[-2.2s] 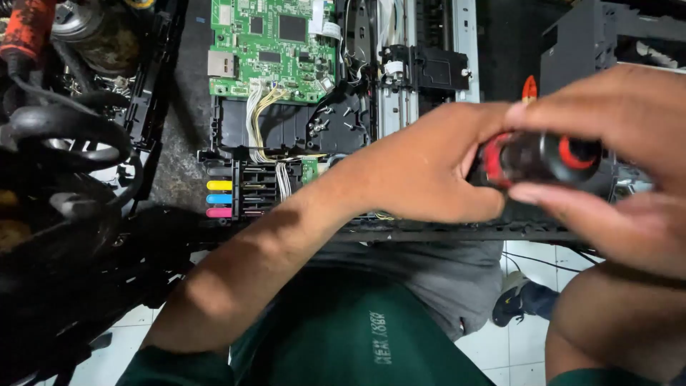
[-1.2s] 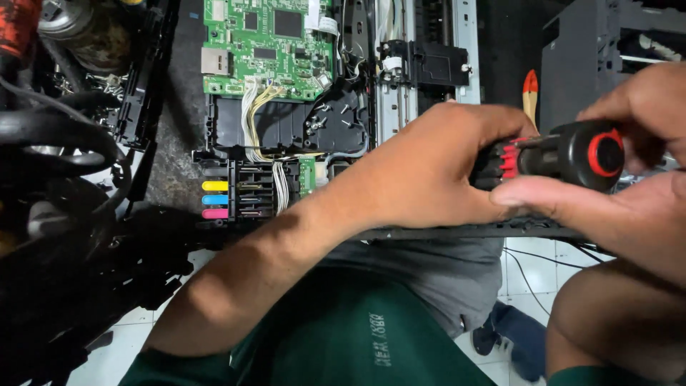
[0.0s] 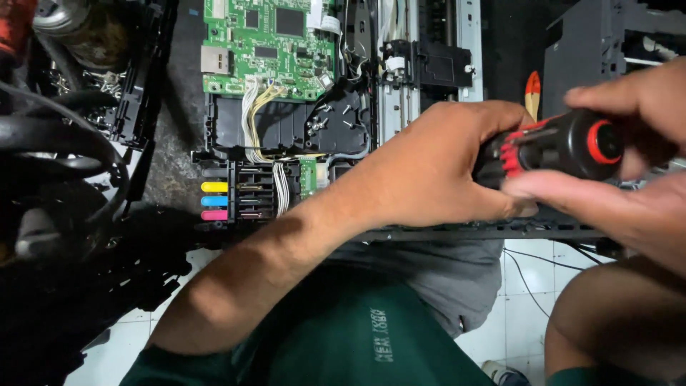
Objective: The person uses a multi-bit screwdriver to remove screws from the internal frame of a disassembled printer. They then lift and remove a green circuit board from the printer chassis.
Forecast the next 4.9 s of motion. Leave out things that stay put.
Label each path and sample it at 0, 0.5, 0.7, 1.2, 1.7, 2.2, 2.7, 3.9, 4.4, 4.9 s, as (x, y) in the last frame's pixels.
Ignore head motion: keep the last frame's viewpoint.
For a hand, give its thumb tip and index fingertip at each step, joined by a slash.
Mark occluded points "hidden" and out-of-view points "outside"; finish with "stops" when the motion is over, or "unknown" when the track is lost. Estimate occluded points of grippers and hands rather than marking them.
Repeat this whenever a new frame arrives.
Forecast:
black and red multi-bit screwdriver: (541, 150) (537, 164) (538, 166) (539, 176) (545, 173) (540, 154) (545, 158) (584, 150) (528, 152) (561, 167)
left hand: (522, 206)/(530, 165) (517, 206)/(524, 172) (509, 199)/(515, 183) (518, 204)/(505, 187) (513, 207)/(511, 187) (506, 192)/(511, 168) (506, 191)/(511, 167) (499, 209)/(492, 136) (506, 192)/(511, 162) (514, 207)/(517, 165)
right hand: (514, 195)/(575, 94) (490, 201)/(556, 139) (508, 228)/(535, 82) (522, 215)/(521, 100) (529, 216)/(532, 108) (519, 205)/(537, 103) (526, 203)/(554, 113) (563, 192)/(555, 173) unknown

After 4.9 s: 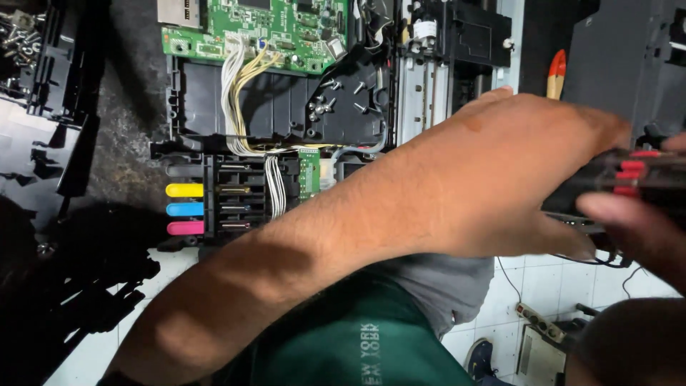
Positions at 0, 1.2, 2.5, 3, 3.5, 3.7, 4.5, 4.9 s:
black and red multi-bit screwdriver: (622, 180) (618, 185) (617, 173) (650, 249) (646, 245) (640, 255) (578, 282) (580, 306)
left hand: (581, 237)/(595, 187) (564, 221)/(560, 195) (582, 238)/(626, 102) (304, 64)/(345, 44) (291, 94)/(310, 110) (292, 95)/(309, 110) (464, 336)/(465, 320) (488, 234)/(493, 236)
right hand: (596, 199)/(630, 173) (585, 229)/(650, 116) (559, 190)/(626, 125) (572, 259)/(566, 193) (676, 272)/(647, 251) (665, 228)/(630, 267) (566, 300)/(608, 250) (596, 307)/(595, 275)

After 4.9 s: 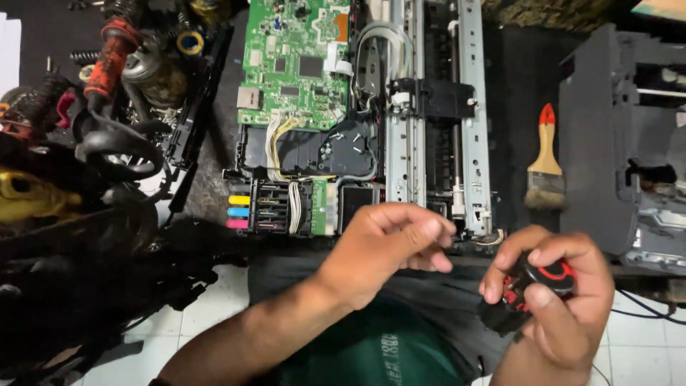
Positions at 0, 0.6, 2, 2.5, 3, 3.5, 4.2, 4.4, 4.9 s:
black and red multi-bit screwdriver: (523, 292) (506, 294) (450, 272) (446, 266) (445, 264) (500, 287) (587, 383) outside outside
left hand: (435, 229)/(449, 236) (437, 238)/(455, 242) (412, 278)/(421, 271) (408, 282)/(416, 273) (407, 283)/(414, 273) (350, 297)/(360, 297) (294, 299)/(305, 301) (322, 313)/(331, 308) (329, 347)/(339, 343)
right hand: (533, 290)/(535, 266) (522, 272)/(515, 260) (431, 247)/(432, 242) (431, 239)/(430, 237) (429, 237)/(428, 236) (474, 254)/(479, 258) outside/(610, 378) outside outside

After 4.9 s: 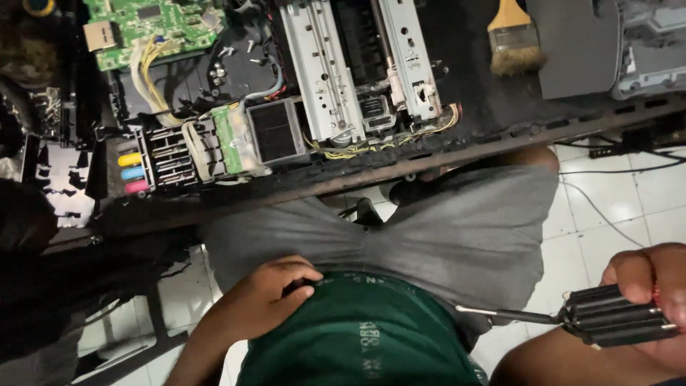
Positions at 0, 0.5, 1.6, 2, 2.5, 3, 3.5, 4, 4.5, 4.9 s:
black and red multi-bit screwdriver: (622, 315) (614, 294) (479, 134) (547, 77) (573, 83) (564, 89) (574, 94) (583, 96) (566, 96) (561, 93)
small silver screw: hidden hidden hidden hidden hidden hidden hidden (315, 162) (347, 117) (349, 115)
left hand: (310, 286)/(325, 280) (311, 280)/(323, 280) (372, 166)/(359, 147) (199, 68)/(214, 60) (186, 51)/(217, 75) (215, 51)/(228, 77) (187, 34)/(214, 40) (325, 164)/(319, 144) (351, 111)/(347, 111) (348, 108)/(347, 102)
right hand: outside outside/(682, 251) (418, 182)/(419, 118) (500, 113)/(484, 67) (522, 115)/(506, 69) (515, 120)/(499, 73) (526, 127)/(509, 77) (542, 121)/(531, 70) (472, 134)/(499, 70) (457, 127)/(490, 57)

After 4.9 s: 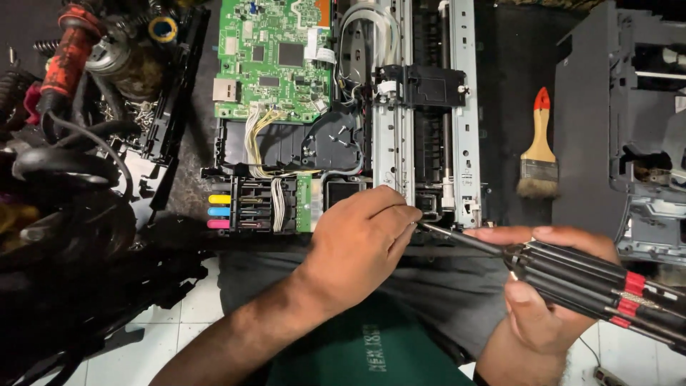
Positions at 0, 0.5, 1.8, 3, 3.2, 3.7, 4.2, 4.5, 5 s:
black and red multi-bit screwdriver: (595, 287) (575, 282) (571, 259) (634, 245) (625, 244) (580, 289) (542, 281) (538, 279) (533, 278)
small silver screw: (416, 223) hidden hidden (462, 205) (449, 205) (420, 228) (412, 224) stops
left hand: (417, 218)/(417, 212) (411, 231)/(421, 220) (371, 230)/(369, 216) (392, 237)/(384, 234) (388, 235)/(387, 232) (397, 290)/(400, 258) (414, 278)/(425, 237) (412, 273)/(425, 233) (410, 268)/(423, 230)
right hand: (512, 278)/(544, 232) (498, 276)/(532, 229) (535, 271)/(560, 222) (573, 244)/(593, 206) (568, 245)/(591, 207) (498, 275)/(529, 235) (469, 274)/(505, 232) (465, 271)/(501, 230) (459, 272)/(494, 230)

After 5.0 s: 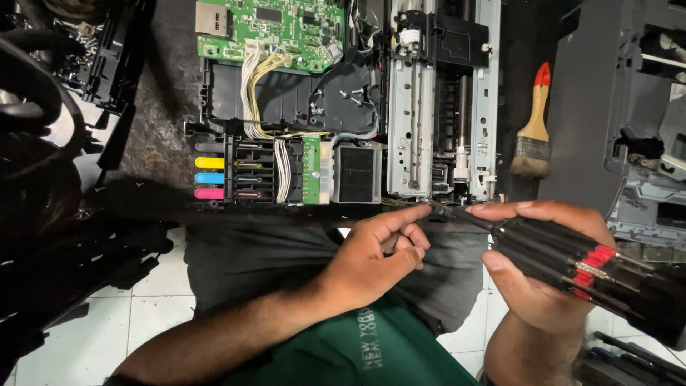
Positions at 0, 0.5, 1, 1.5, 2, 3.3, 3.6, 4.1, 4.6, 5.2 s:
black and red multi-bit screwdriver: (570, 263) (566, 262) (576, 226) (606, 211) (591, 221) (579, 227) (565, 232) (582, 214) (580, 221) (584, 213)
left hand: (418, 248)/(430, 208) (417, 248)/(429, 209) (555, 306)/(579, 195) (586, 260)/(604, 214) (540, 253)/(611, 199) (530, 259)/(567, 234) (526, 254)/(554, 233) (550, 261)/(586, 219) (534, 254)/(593, 211) (576, 265)/(573, 222)
right hand: (485, 255)/(526, 211) (466, 251)/(508, 206) (462, 235)/(496, 181) (533, 226)/(606, 175) (560, 232)/(605, 155) (542, 257)/(573, 176) (517, 246)/(609, 148) (518, 264)/(626, 164) (557, 280)/(597, 160) (517, 259)/(624, 145)

